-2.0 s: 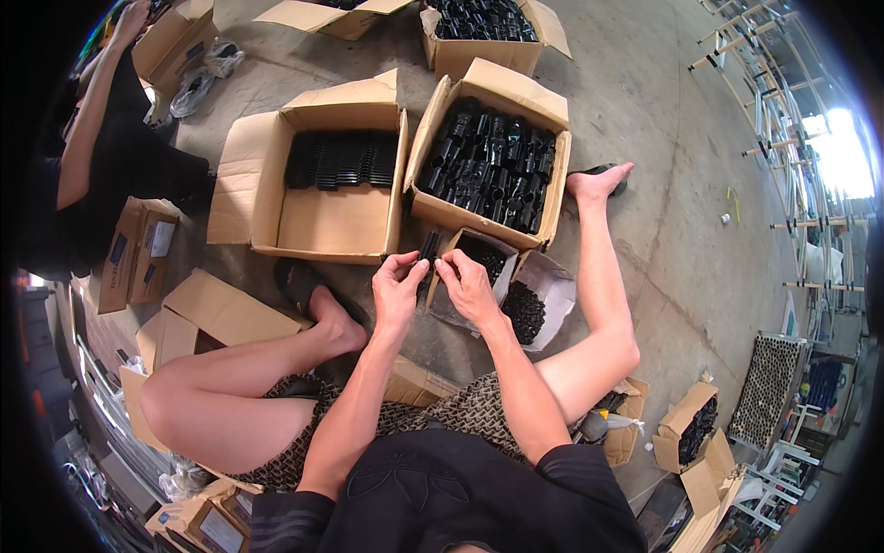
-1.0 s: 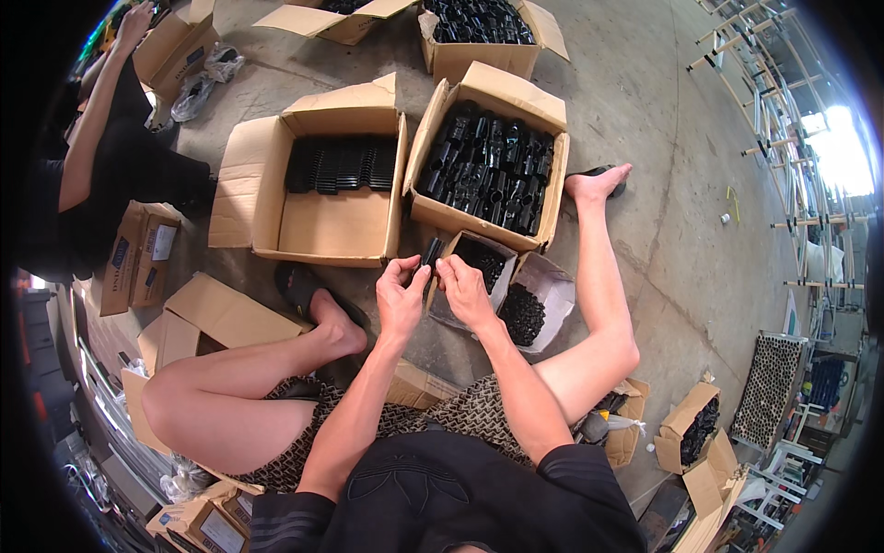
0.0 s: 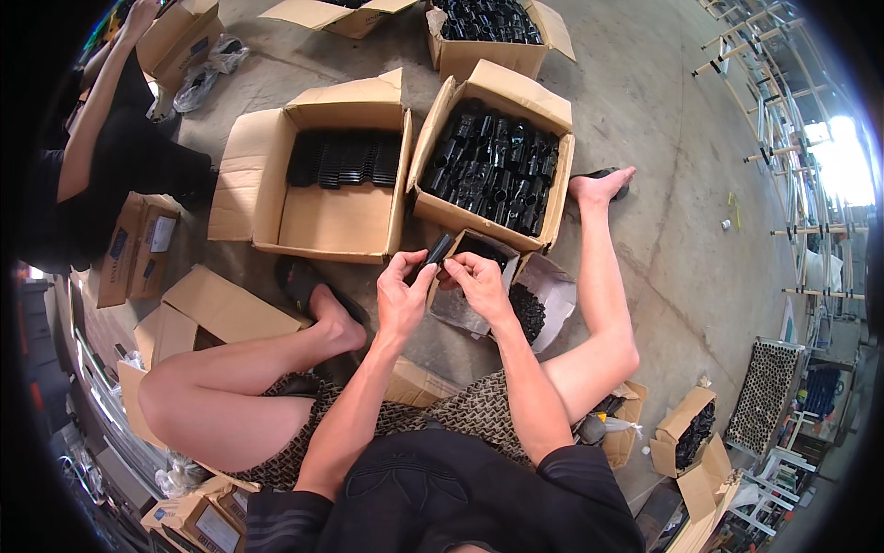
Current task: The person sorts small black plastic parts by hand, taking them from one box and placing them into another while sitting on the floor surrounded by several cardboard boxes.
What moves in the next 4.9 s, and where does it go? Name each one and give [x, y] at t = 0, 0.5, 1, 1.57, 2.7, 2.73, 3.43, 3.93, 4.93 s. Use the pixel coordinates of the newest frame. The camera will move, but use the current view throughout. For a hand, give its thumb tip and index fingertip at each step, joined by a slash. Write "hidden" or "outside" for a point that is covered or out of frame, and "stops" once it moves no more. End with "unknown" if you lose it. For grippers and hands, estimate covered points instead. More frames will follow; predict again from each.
glossy black pipe clamp: [434, 256] [434, 255] [433, 254] [431, 253] [482, 211] [484, 201] hidden hidden hidden
glossy black pipe clamp: hidden hidden hidden hidden hidden hidden hidden [368, 197] [413, 269]
left hand: [432, 266]/[426, 255] [431, 264]/[425, 255] [431, 265]/[426, 255] [429, 264]/[423, 254] [397, 246]/[391, 230] [393, 241]/[388, 226] [359, 190]/[363, 181] [360, 202]/[362, 194] [423, 278]/[410, 260]
right hand: [448, 263]/[446, 267] [447, 265]/[451, 257] [448, 258]/[450, 268] [443, 261]/[449, 263] [478, 199]/[482, 210] [481, 189]/[487, 202] [473, 203]/[476, 200] [505, 222]/[504, 221] [423, 266]/[420, 267]

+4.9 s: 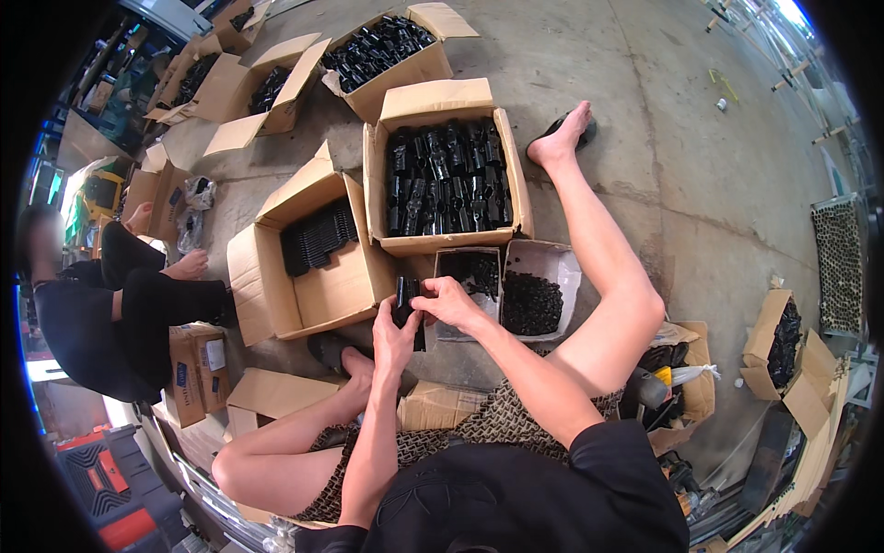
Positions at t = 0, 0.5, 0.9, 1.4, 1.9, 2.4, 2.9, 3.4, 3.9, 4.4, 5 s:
left hand: [417, 311]/[402, 300] [418, 320]/[408, 304] [434, 316]/[418, 296] [424, 319]/[403, 295] [420, 320]/[398, 295] [419, 314]/[401, 292] [405, 311]/[396, 284] [406, 311]/[399, 286] [404, 309]/[397, 286] [411, 311]/[401, 286] [414, 306]/[423, 296]
right hand: [412, 301]/[413, 303] [418, 306]/[415, 306] [434, 289]/[434, 287] [471, 291]/[471, 285] [421, 303]/[415, 295] [427, 291]/[414, 276] [429, 283]/[421, 278] [428, 281]/[423, 280] [426, 280]/[422, 279] [425, 279]/[422, 281] [456, 286]/[454, 285]

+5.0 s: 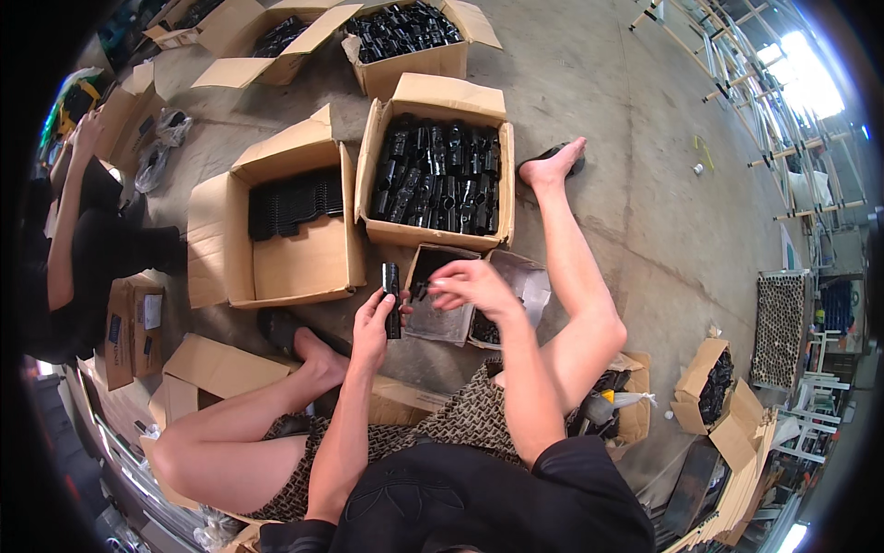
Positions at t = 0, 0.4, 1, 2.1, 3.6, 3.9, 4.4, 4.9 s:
glossy black pipe clamp: [391, 300] [394, 297] [391, 285] [388, 280] [388, 288] [389, 304] [373, 291] [388, 320]
left hand: [390, 295]/[399, 286] [385, 290]/[404, 287] [396, 290]/[393, 270] [398, 292]/[384, 269] [396, 298]/[395, 291] [390, 309]/[393, 304] [382, 301]/[368, 284] [386, 337]/[378, 307]
right hand: [438, 283]/[433, 281] [502, 267]/[501, 269] [436, 271]/[433, 263] [404, 281]/[406, 271] [410, 286]/[406, 263] [398, 318]/[386, 291] [438, 284]/[439, 289] [432, 284]/[434, 287]

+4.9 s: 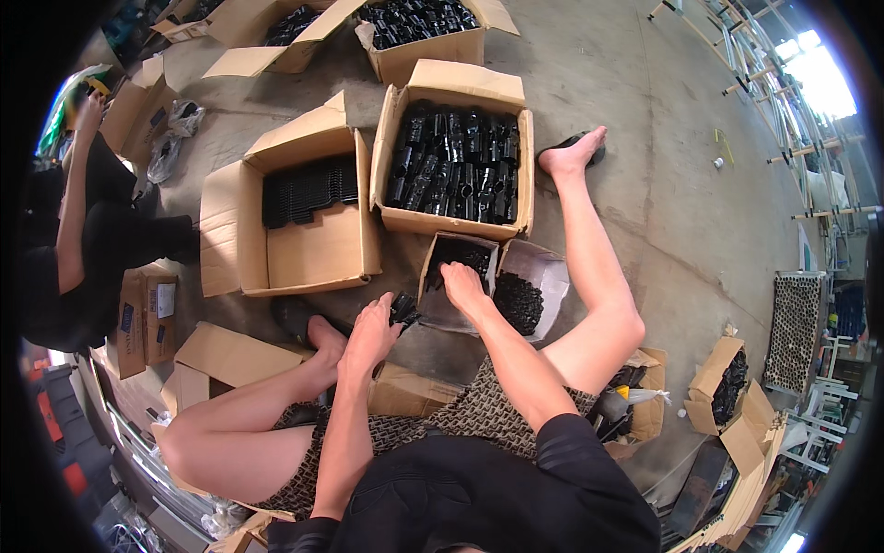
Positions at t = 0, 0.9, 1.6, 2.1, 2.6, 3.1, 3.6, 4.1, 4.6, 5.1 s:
glossy black pipe clamp: [401, 310] [399, 298] [404, 279] [410, 279] [411, 295] [405, 291] [403, 286] [399, 278] [403, 271] [408, 268]
left hand: [398, 327]/[390, 296] [407, 306]/[397, 286] [403, 286]/[395, 272] [419, 290]/[407, 275] [409, 282]/[409, 277] [400, 279]/[403, 274] [401, 277]/[399, 269] [399, 273]/[394, 266] [405, 276]/[400, 268] [409, 276]/[402, 268]
right hand: [445, 273]/[448, 276] [409, 296]/[407, 287] [426, 280]/[413, 265] [421, 270]/[415, 267] [520, 256]/[523, 254] [516, 257]/[515, 257] [422, 271]/[423, 264] [417, 276]/[415, 265] [418, 265]/[421, 278] [423, 268]/[425, 273]

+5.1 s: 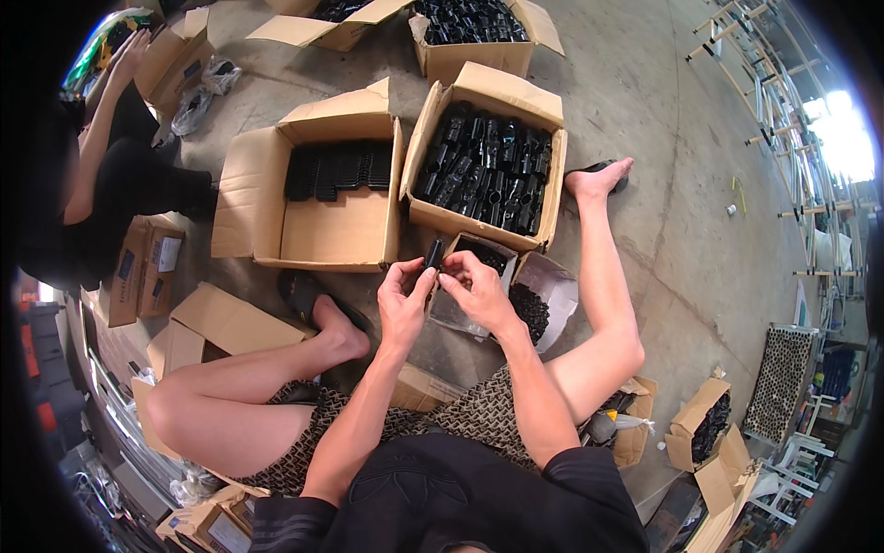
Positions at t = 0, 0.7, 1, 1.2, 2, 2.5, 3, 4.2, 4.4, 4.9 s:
glossy black pipe clamp: [431, 263] [424, 279] [452, 260] [470, 221] hidden hidden hidden hidden hidden hidden
left hand: [431, 271]/[424, 263] [422, 271]/[417, 262] [441, 270]/[436, 247] [437, 272]/[429, 241] [458, 283]/[452, 266] [456, 283]/[451, 268] [451, 274]/[444, 256] [365, 322]/[373, 316] [362, 316]/[369, 312] [337, 279]/[342, 272]
right hand: [447, 265]/[446, 271] [435, 270]/[443, 272] [448, 256]/[445, 261] [468, 217]/[465, 224] [476, 173]/[473, 125] [473, 174]/[456, 127] [469, 164]/[462, 138] [472, 229]/[473, 222] [474, 228]/[476, 221] [476, 230]/[482, 226]

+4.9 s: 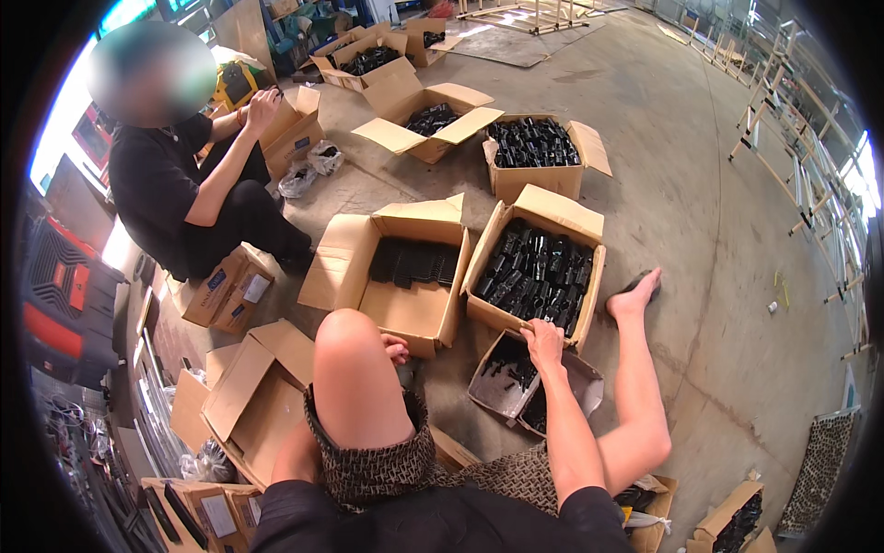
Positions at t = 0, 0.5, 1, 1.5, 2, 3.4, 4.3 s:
stack of black clamp halves: [384, 260] [384, 260] [403, 269] [395, 310] [430, 305] [440, 290] [440, 290]
left hand: [401, 344]/[405, 342] [392, 296]/[405, 247] [394, 297]/[412, 249] [386, 335]/[403, 287] [426, 340]/[442, 292] [420, 317]/[424, 310] [423, 280]/[424, 271]
right hand: [524, 329]/[530, 326] [537, 336]/[541, 331] [539, 341]/[543, 336] [532, 336]/[538, 331] [530, 336]/[537, 332] [546, 359]/[551, 354] [494, 377]/[492, 374]

